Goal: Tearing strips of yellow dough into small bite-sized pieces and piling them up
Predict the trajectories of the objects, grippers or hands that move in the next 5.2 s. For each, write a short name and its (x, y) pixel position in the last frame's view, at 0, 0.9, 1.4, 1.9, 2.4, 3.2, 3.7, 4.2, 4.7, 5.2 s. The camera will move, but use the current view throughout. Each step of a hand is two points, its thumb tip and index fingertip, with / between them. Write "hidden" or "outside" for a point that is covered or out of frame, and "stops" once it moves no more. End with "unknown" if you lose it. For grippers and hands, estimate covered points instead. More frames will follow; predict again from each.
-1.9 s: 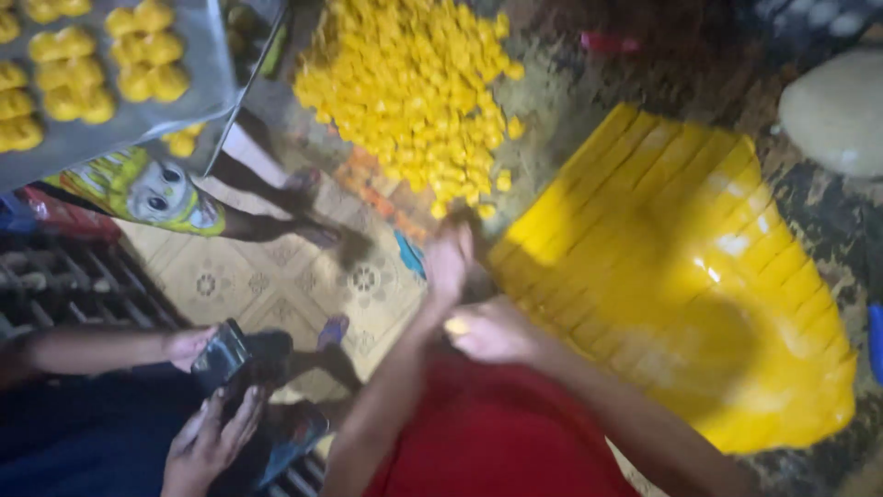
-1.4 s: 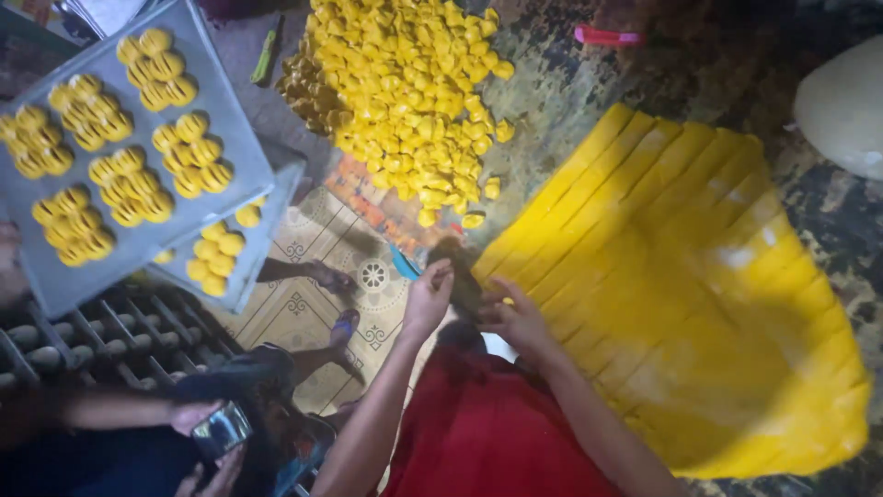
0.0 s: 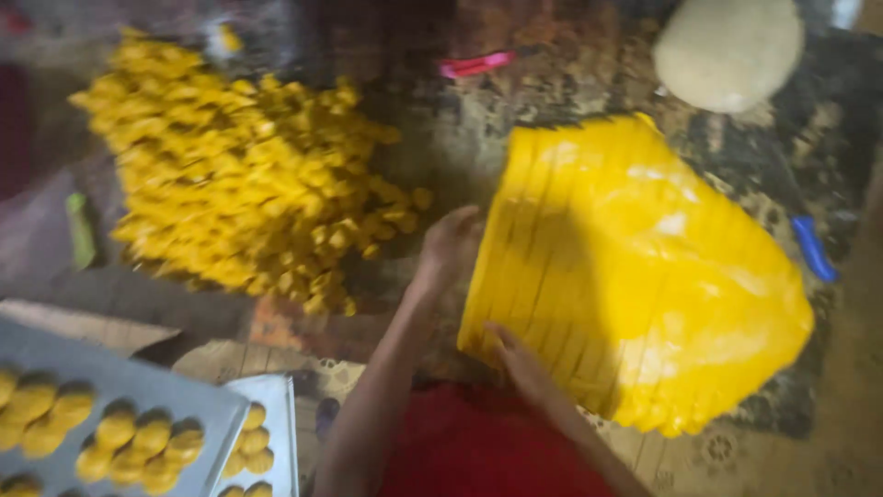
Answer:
yellow dough strip: (488, 237) (448, 278) (468, 361) (518, 348) (563, 321) (576, 320) (581, 324) (573, 326) (582, 319) (580, 314)
left hand: (469, 221)/(469, 206) (380, 345)/(380, 325) (425, 430)/(408, 421) (461, 416)/(470, 410) (480, 401)/(494, 392) (484, 398)/(501, 403) (499, 375)/(499, 371) (453, 351)/(457, 352) (499, 369)/(504, 379) (511, 333)/(510, 329)
right hand: (491, 337)/(489, 321) (486, 261)/(507, 238) (518, 384)/(511, 367) (565, 408)/(546, 376) (501, 389)/(512, 367) (493, 381)/(508, 361) (496, 389)/(479, 376) (504, 392)/(511, 378) (527, 380)/(502, 353) (500, 408)/(496, 367)

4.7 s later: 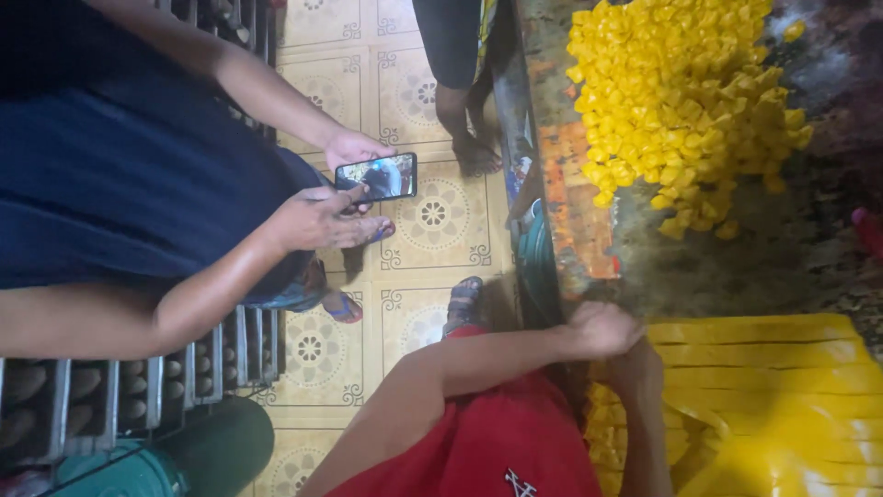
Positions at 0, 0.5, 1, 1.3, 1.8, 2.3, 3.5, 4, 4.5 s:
yellow dough strip: (683, 407) (680, 408) (690, 407) (699, 407) (687, 419) (667, 420) (619, 342) (636, 326) (613, 341)
left hand: (643, 330)/(617, 342) (631, 344)/(628, 344) (660, 279)/(647, 280) (632, 349)/(634, 343) (679, 270)/(678, 243) (635, 311)/(619, 323) (632, 325)/(608, 331) (634, 320)/(634, 308) (637, 276)/(634, 289)
right hand: (602, 371)/(617, 339) (600, 344)/(630, 330) (614, 341)/(622, 350) (612, 346)/(630, 337) (628, 331)/(632, 329) (607, 339)/(613, 345) (606, 353)/(622, 328) (616, 323)/(647, 301) (607, 344)/(611, 358)

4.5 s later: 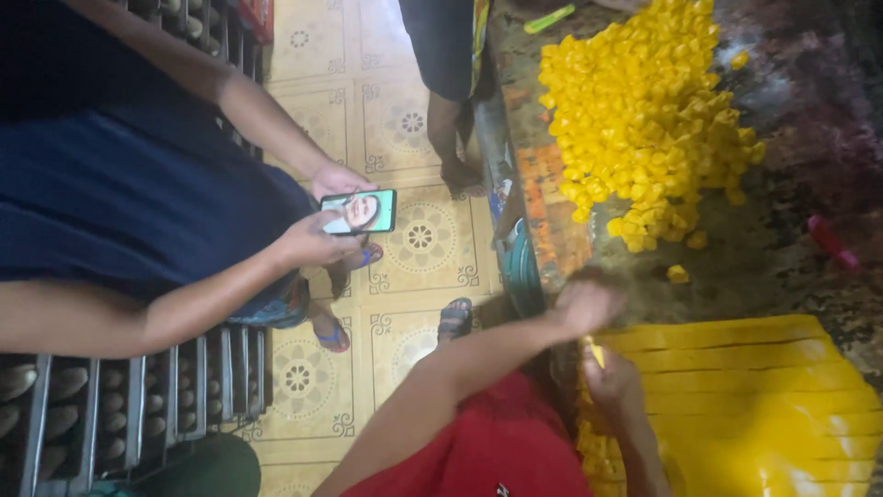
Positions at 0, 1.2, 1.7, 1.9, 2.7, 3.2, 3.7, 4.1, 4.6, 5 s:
yellow dough strip: (596, 353) (598, 425) (618, 408) (595, 429) (598, 428) (635, 346) (612, 381) (639, 342) (604, 363) (634, 338)
left hand: (613, 289)/(611, 302) (622, 351)/(610, 359) (629, 349)/(649, 308) (618, 358)/(607, 370) (632, 372)/(613, 376) (644, 335)/(651, 312) (644, 358)/(620, 361) (650, 327)/(649, 311) (630, 334)/(598, 346) (648, 359)/(649, 355)
right hand: (590, 356)/(595, 371) (585, 375)/(587, 353) (610, 358)/(636, 329) (593, 384)/(596, 379) (597, 395)/(603, 386) (627, 354)/(638, 339) (602, 379)/(605, 381) (623, 341)/(650, 322) (585, 365)/(587, 364) (613, 336)/(625, 330)

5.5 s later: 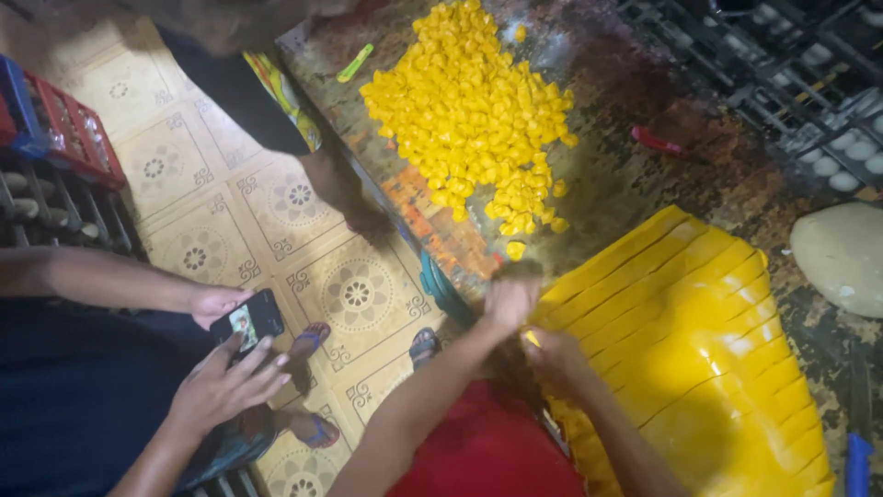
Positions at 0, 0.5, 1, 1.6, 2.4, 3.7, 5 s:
yellow dough strip: (531, 338) (540, 335) (540, 312) (548, 303) (556, 294) (532, 333) (520, 317)
left hand: (537, 287)/(525, 306) (544, 303)/(533, 328) (548, 317)/(543, 313) (542, 255)/(529, 226) (544, 273)/(536, 236) (535, 285)/(523, 308) (543, 326)/(534, 327)
right hand: (525, 343)/(530, 341) (525, 325)/(536, 325) (535, 307)/(540, 302) (539, 307)/(552, 305) (545, 300)/(559, 287) (519, 334)/(533, 340) (515, 329)/(517, 329)

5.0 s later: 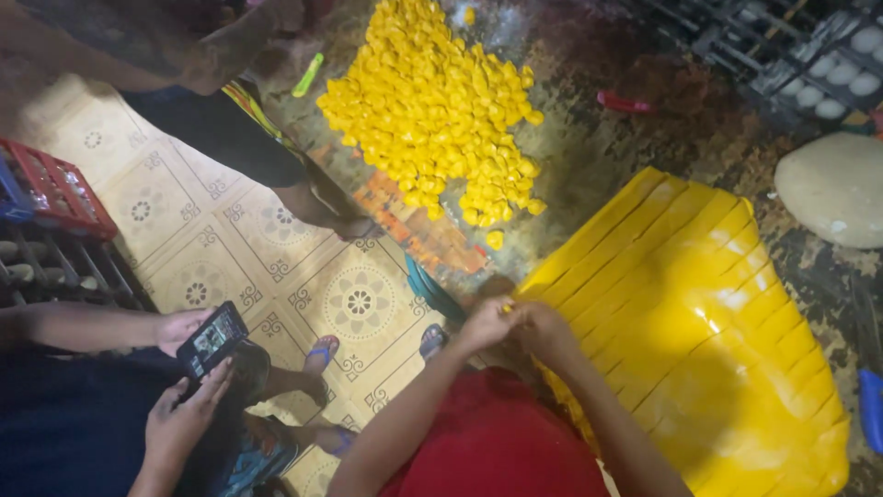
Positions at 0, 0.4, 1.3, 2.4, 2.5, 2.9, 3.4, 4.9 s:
yellow dough strip: (585, 236) (585, 236) (584, 236) (492, 253) (494, 249) (494, 309) (568, 337) (513, 340)
left hand: (531, 314)/(523, 316) (518, 279)/(507, 306) (584, 223)/(582, 216) (431, 263)/(431, 245) (450, 269)/(438, 251) (449, 293)/(444, 282) (496, 323)/(492, 345) (484, 294)/(485, 304)
right hand: (501, 323)/(504, 322) (505, 322)/(513, 321) (553, 319)/(555, 314) (554, 251)/(571, 250) (554, 242)/(568, 247) (556, 337)/(551, 312) (602, 350)/(600, 322) (504, 357)/(497, 350)

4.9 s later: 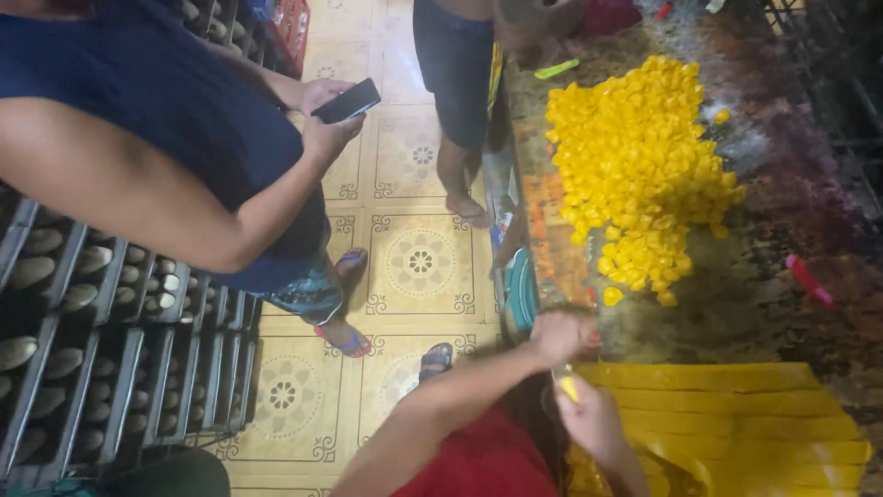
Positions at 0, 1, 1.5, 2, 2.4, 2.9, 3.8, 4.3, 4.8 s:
yellow dough strip: (568, 389) (665, 466) (669, 463) (681, 463) (683, 472) (676, 466) (674, 462) (662, 466) (660, 483)
left hand: (584, 334)/(577, 342) (588, 380)/(600, 365) (587, 340)/(575, 352) (584, 367)/(558, 386) (605, 319)/(596, 288) (586, 359)/(567, 370) (608, 316)/(579, 333) (589, 368)/(559, 381) (585, 388)/(585, 397)
right hand: (563, 393)/(559, 384) (575, 382)/(600, 356) (561, 390)/(565, 399) (550, 394)/(571, 380) (562, 382)/(567, 376) (563, 387)/(577, 353) (555, 388)/(557, 387) (561, 383)/(564, 394) (560, 393)/(569, 374)

